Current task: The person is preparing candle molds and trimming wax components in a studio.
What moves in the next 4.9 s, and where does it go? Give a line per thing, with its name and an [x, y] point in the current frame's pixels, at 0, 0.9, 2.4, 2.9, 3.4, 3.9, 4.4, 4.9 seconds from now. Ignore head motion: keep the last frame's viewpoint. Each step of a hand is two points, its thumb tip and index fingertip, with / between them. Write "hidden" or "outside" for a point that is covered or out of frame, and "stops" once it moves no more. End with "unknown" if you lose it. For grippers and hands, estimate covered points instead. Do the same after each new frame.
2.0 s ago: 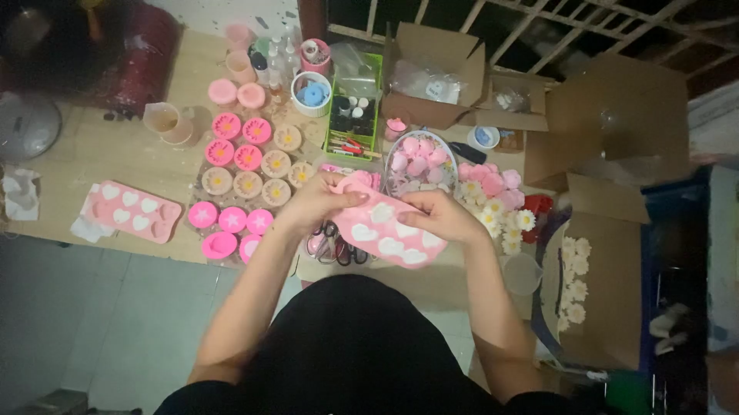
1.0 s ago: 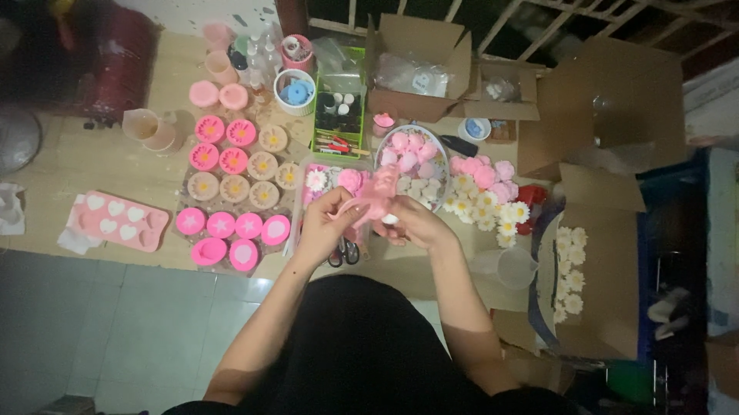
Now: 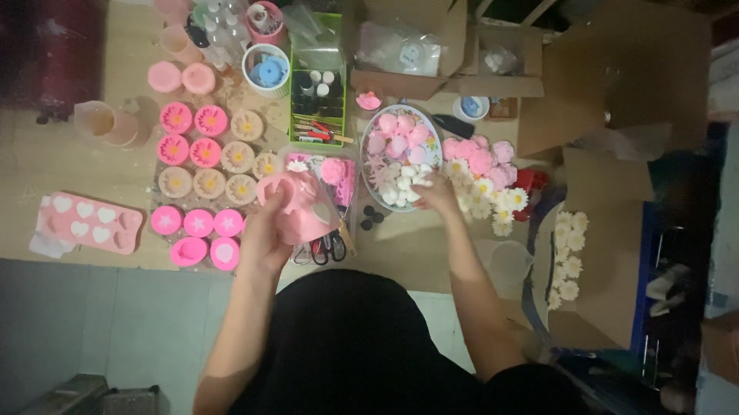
pink silicone heart mold: [300, 209] [325, 202] [338, 173] [312, 167] [315, 163] [286, 166] [296, 171] [364, 174]
white wax heart: hidden [348, 219] [344, 210] [435, 156] [425, 153] [415, 149] hidden hidden
left hand: [281, 187]/[290, 182] [309, 179]/[327, 166] [332, 182]/[334, 173] [306, 172]/[309, 165] [308, 171]/[312, 167] [278, 173]/[287, 172] [283, 181]/[292, 180] [324, 169]/[342, 155]
right hand: [412, 185]/[416, 177] [398, 166]/[376, 166] [351, 202]/[344, 210] [425, 161]/[429, 155] [411, 156]/[428, 137] [405, 156]/[419, 142] [372, 122]/[382, 108] [381, 177]/[377, 165]

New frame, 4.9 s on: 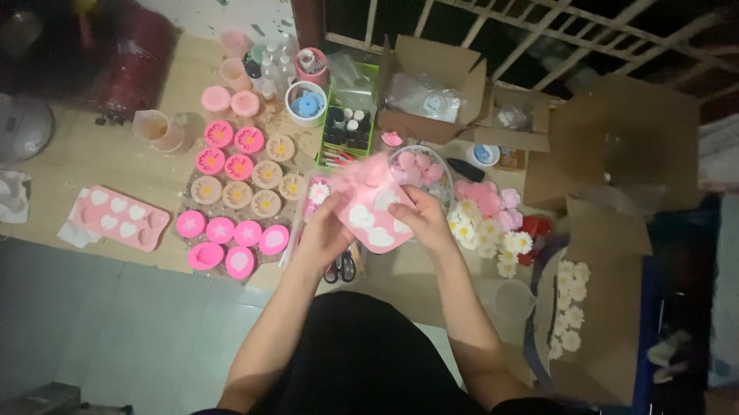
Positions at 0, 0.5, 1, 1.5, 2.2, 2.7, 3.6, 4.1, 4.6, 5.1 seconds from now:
pink silicone heart mold: [372, 204] [374, 204] [370, 208] [363, 221] [355, 198] [364, 191] [383, 181] [368, 188] [342, 193] [341, 227]
white wax heart: [386, 199] [388, 217] [391, 234] [394, 240] [450, 174] hidden hidden hidden hidden hidden
white wax heart: [361, 216] [362, 225] [362, 235] [362, 246] [353, 210] [364, 203] [377, 206] [380, 218] [401, 227] [402, 241]
left hand: [336, 195]/[354, 185] [379, 220]/[377, 206] [382, 228]/[380, 228] [370, 220]/[370, 212] [349, 191]/[353, 184] [353, 187]/[360, 182] [375, 189]/[376, 189] [363, 186]/[360, 196] [336, 186]/[332, 196] [336, 225]/[334, 224]
right hand: [387, 209]/[385, 198] [401, 227]/[397, 238] [398, 224]/[389, 245] [403, 234]/[381, 247] [449, 181]/[453, 176] [432, 176]/[434, 175] [385, 196]/[371, 202] [390, 217]/[376, 212] [399, 234]/[390, 224] [405, 240]/[398, 232]

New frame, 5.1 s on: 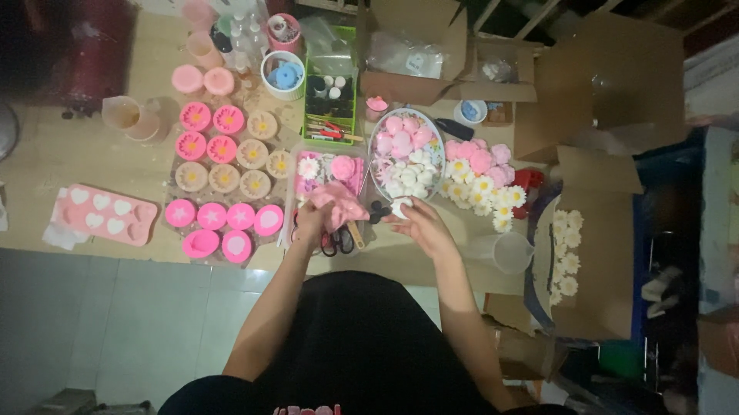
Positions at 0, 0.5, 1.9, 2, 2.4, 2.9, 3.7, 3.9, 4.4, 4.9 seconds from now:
white wax heart: [401, 207] [387, 193] [387, 206] [386, 205] [381, 192] [323, 176] [136, 208] [146, 199] [243, 180] [350, 211]
left hand: [331, 202]/[329, 202] [383, 204]/[385, 189] [385, 207]/[388, 199] [386, 206]/[389, 198] [374, 195]/[376, 190] [319, 182]/[322, 177] [130, 210]/[130, 198] [139, 201]/[141, 191] [244, 189]/[239, 176] [347, 216]/[347, 199]
right hand: [404, 205]/[396, 200] [394, 204]/[399, 191] [403, 204]/[397, 205] [403, 202]/[398, 203] [398, 194]/[393, 193] [355, 169]/[351, 168] [173, 121]/[173, 121] [176, 116]/[175, 114] [258, 179]/[254, 177] [365, 203]/[360, 203]

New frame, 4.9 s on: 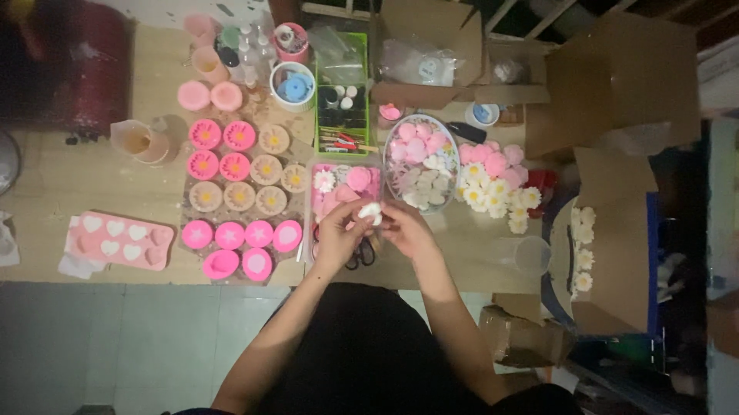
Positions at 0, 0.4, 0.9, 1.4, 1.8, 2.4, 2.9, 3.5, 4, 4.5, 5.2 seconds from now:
pink silicone heart mold: [337, 203] [337, 203] [337, 203] [349, 215] [375, 191] [382, 169] [380, 179] [375, 165] [367, 160] [370, 154] [313, 139]
white wax heart: hidden hidden hidden hidden [390, 201] [402, 200] [412, 200] [420, 224] [415, 221] [411, 218] [443, 233]
white wax heart: hidden hidden hidden hidden [365, 211] [371, 201] [376, 193] [385, 188] [391, 189] [402, 198] [448, 216]
left hand: [370, 219]/[368, 202] [387, 222]/[385, 206] [334, 228]/[330, 231] [327, 226]/[332, 240] [333, 193]/[377, 190] [399, 189]/[395, 189] [365, 173]/[377, 171] [375, 179]/[379, 175] [368, 183]/[369, 187] [383, 177]/[379, 180] [348, 161]/[361, 138]
right hand: [386, 205]/[380, 205] [394, 206]/[388, 212] [429, 188]/[437, 183] [364, 208]/[371, 210] [393, 164]/[386, 164] [406, 174]/[404, 198] [413, 186]/[408, 200] [407, 201]/[402, 214] [380, 192]/[390, 209] [405, 192]/[393, 203] [432, 211]/[431, 223]

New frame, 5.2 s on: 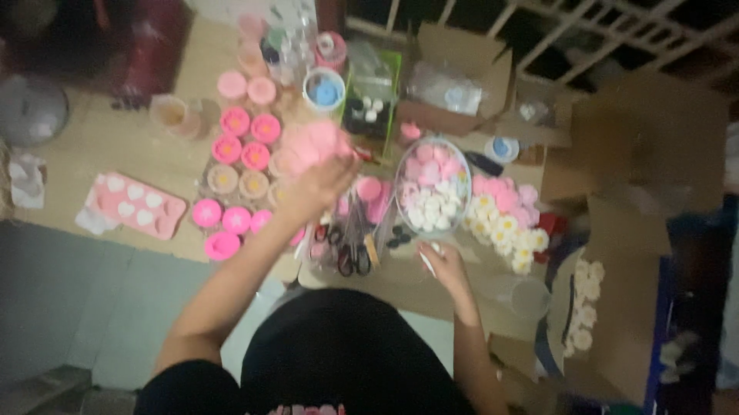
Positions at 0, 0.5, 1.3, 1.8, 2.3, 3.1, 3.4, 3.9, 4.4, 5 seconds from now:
pink silicone heart mold: [312, 150] [309, 180] [138, 206] [155, 172] [155, 172] [155, 172] [155, 172] [155, 172] [155, 172] hidden
white wax heart: [428, 265] [430, 258] [357, 227] [318, 226] [342, 235] hidden hidden hidden hidden hidden
white wax heart: [436, 249] [403, 239] [352, 224] [313, 205] [297, 197] [273, 217] [308, 209] [359, 222] [473, 288] outside
black-handled scissors: [353, 247] [353, 247] [353, 247] [353, 247] [353, 247] [353, 247] [363, 244] [412, 287] [495, 372] outside
left hand: [341, 177]/[356, 157] [291, 209]/[287, 183] [136, 212]/[112, 197] [214, 179]/[212, 172] [298, 199]/[300, 194] [271, 217]/[271, 210] [303, 216]/[300, 201] [354, 233]/[353, 210] [473, 301]/[470, 276] outside/[639, 413]
right hand: [421, 242]/[419, 253] [422, 240]/[421, 250] [340, 226]/[349, 233] [325, 193]/[305, 201] [364, 213]/[339, 216] [427, 219]/[427, 211] [355, 264]/[372, 253] [396, 313]/[405, 303] [476, 393]/[476, 378] outside

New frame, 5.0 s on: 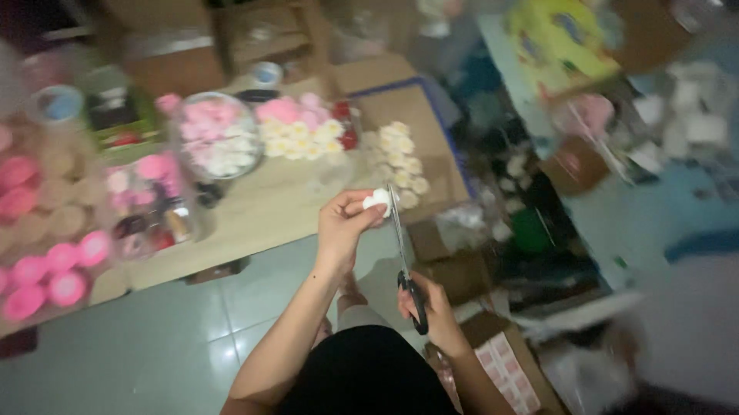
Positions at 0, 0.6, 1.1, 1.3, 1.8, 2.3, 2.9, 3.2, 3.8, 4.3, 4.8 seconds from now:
white wax heart: [376, 202] [522, 236] [528, 229] [526, 230] [523, 231] [519, 232] [518, 235] [516, 235] [521, 234] [519, 241] [515, 241]
black-handled scissors: [405, 271] [522, 317] [534, 315] [529, 315] [525, 317] [523, 313] [522, 310] [521, 310] [541, 315] stops
left hand: [379, 208]/[376, 194] [521, 241]/[521, 229] [528, 228]/[528, 217] [525, 226]/[523, 216] [522, 229]/[518, 218] [515, 230]/[507, 219] [515, 234]/[511, 223] [513, 234]/[508, 224] [521, 238]/[518, 209] [518, 242]/[521, 229] [515, 241]/[521, 228]
right hand: [400, 294]/[403, 301] [515, 326]/[514, 341] [524, 328]/[520, 334] [524, 328]/[518, 338] [518, 332]/[514, 342] [521, 324]/[506, 334] [519, 322]/[508, 333] [519, 321]/[507, 333] [548, 335]/[533, 343] stops

